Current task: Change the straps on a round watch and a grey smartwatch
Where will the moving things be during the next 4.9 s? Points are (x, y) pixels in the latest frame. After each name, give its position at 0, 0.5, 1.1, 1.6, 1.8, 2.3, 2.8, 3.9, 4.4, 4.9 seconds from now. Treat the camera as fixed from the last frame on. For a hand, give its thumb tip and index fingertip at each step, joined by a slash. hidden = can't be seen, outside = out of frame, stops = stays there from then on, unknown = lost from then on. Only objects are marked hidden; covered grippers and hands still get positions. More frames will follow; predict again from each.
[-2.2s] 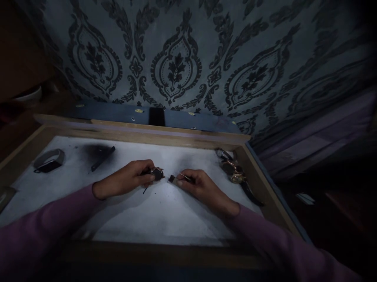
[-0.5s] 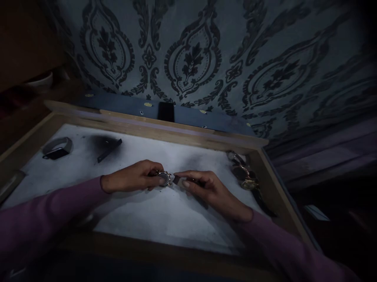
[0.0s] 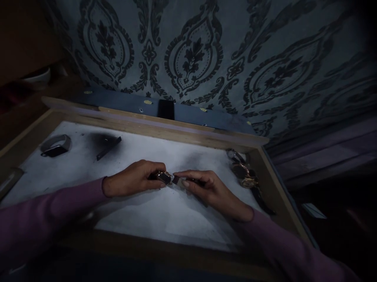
round metal watch: (166, 178) (165, 178) (166, 181) (165, 183) (165, 181) (166, 183) (163, 183) (162, 188) (160, 188) (159, 187)
brown leather watch strap: (180, 182) (180, 182) (180, 186) (179, 188) (179, 187) (179, 189) (179, 189) (178, 196) (179, 197) (182, 201)
left hand: (165, 184)/(163, 185) (164, 185)/(164, 185) (166, 186)/(161, 188) (167, 189)/(163, 192) (168, 188)/(164, 191) (167, 189)/(161, 192) (171, 193)/(170, 192) (176, 201)/(163, 202) (173, 201)/(165, 203) (173, 198)/(165, 201)
right hand: (181, 183)/(171, 175) (181, 183)/(171, 175) (181, 187)/(167, 178) (179, 189)/(167, 182) (180, 188)/(171, 179) (179, 190)/(170, 188) (179, 191)/(174, 189) (177, 198)/(179, 204) (175, 192)/(171, 192) (178, 181)/(173, 171)

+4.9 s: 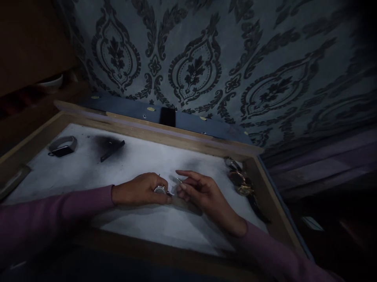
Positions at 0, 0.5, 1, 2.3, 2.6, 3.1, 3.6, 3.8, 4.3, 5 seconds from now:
brown leather watch strap: (181, 204) (180, 203) (178, 203) (175, 200) stops
thin metal strap tool: (176, 179) (175, 186) (174, 189) (171, 192) (172, 191) (171, 191) (171, 194) stops
right hand: (178, 185)/(173, 175) (177, 184)/(173, 186) (175, 188)/(175, 197) (173, 193)/(172, 200) (173, 193)/(172, 200) (173, 192)/(171, 199) (173, 193)/(167, 199) (174, 195)/(166, 200) (174, 197)/(169, 206) (174, 195)/(169, 202)

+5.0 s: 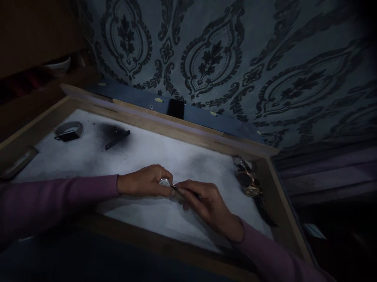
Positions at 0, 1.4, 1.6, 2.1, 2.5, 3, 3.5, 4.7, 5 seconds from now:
brown leather watch strap: (179, 195) (181, 192) (180, 192) (180, 193) (182, 193) (182, 193) (180, 194) (189, 194) (183, 191)
right hand: (179, 188)/(172, 194) (174, 190)/(175, 194) (175, 190)/(176, 193) (174, 191)/(175, 195) (181, 185)/(176, 191) (181, 187)/(174, 191) (178, 190)/(170, 193) (200, 176)/(192, 174) (191, 181)/(179, 180)

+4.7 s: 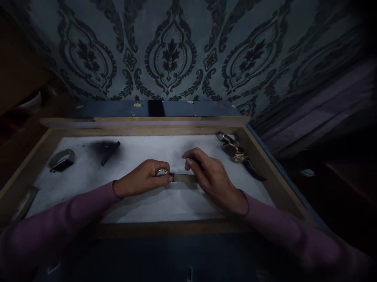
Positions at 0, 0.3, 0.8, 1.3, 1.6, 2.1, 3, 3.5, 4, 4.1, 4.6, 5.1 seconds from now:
brown leather watch strap: (184, 179) (179, 179) (177, 180) (176, 177) (177, 176) (176, 175) (174, 176) (174, 176) (175, 176) (177, 176) (180, 175) (181, 175)
thin metal strap tool: hidden hidden (185, 175) (186, 172) (186, 171) (187, 171) (183, 171) (184, 170) (186, 171) (186, 171) (189, 163) (189, 161)
left hand: (175, 179)/(167, 185) (172, 180)/(165, 185) (172, 183)/(167, 187) (173, 183)/(167, 184) (173, 183)/(168, 184) (172, 182)/(168, 183) (172, 183)/(164, 184) (170, 183)/(165, 184) (170, 184)/(163, 185) (168, 183)/(163, 185) (164, 180)/(158, 180) (161, 170)/(159, 171)
right hand: (188, 161)/(182, 162) (183, 168)/(173, 171) (171, 180)/(168, 182) (173, 177)/(170, 176) (173, 175)/(171, 177) (174, 174)/(169, 175) (172, 173)/(169, 174) (173, 173)/(168, 175) (174, 174)/(169, 176) (174, 173)/(170, 176) (183, 164)/(178, 167) (190, 156)/(182, 155)

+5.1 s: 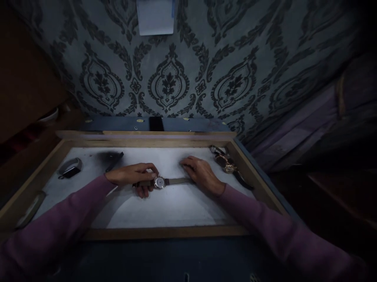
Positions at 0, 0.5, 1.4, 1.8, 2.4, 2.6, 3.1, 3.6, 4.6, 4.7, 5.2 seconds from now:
round metal watch: (160, 183) (158, 183) (158, 188) (162, 188) (162, 184) (160, 182) (158, 179) (153, 175) stops
brown leather watch strap: (178, 181) (174, 182) (167, 183) (167, 184) (173, 175) (173, 174) (169, 167) (166, 168) (166, 162) (167, 162) (164, 165)
thin metal strap tool: (185, 170) (184, 168) (187, 164) stops
left hand: (161, 175)/(159, 178) (145, 171)/(148, 178) (167, 185)/(163, 184) (164, 191)/(164, 188) (163, 179)/(162, 180) (160, 168)/(158, 170) (160, 161)/(155, 164) (153, 153)/(155, 160) (159, 165)/(158, 166) (159, 165)/(159, 167) (155, 162)/(158, 162)
right hand: (186, 166)/(179, 165) (184, 181)/(182, 178) (163, 179)/(167, 181) (167, 177)/(168, 177) (189, 173)/(178, 167) (187, 170)/(180, 170) (180, 156)/(179, 156) (171, 154)/(170, 152) (168, 160)/(168, 161) (168, 160)/(168, 161) (167, 162)/(167, 165)

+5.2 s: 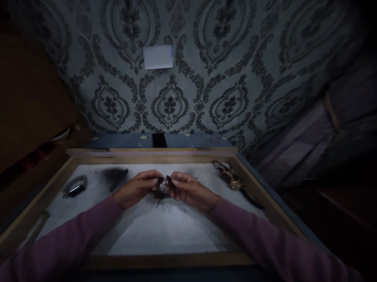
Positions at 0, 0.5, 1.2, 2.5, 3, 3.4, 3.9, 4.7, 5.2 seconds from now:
round metal watch: (161, 193) (161, 194) (158, 198) (156, 199) (155, 199) (153, 202) stops
brown leather watch strap: (169, 183) (167, 185) (167, 189) (166, 190) (166, 189) (164, 198) (164, 197) (164, 195) (166, 190)
left hand: (160, 180)/(163, 179) (163, 181)/(164, 184) (167, 186)/(161, 188) (168, 189)/(164, 190) (167, 188)/(168, 187) (166, 191)/(167, 191) (168, 193)/(167, 193) (168, 190)/(166, 189) (170, 197)/(165, 199)
right hand: (172, 180)/(172, 182) (171, 184)/(170, 183) (164, 192)/(164, 186) (169, 184)/(165, 185) (169, 184)/(171, 182) (170, 187)/(171, 191) stops

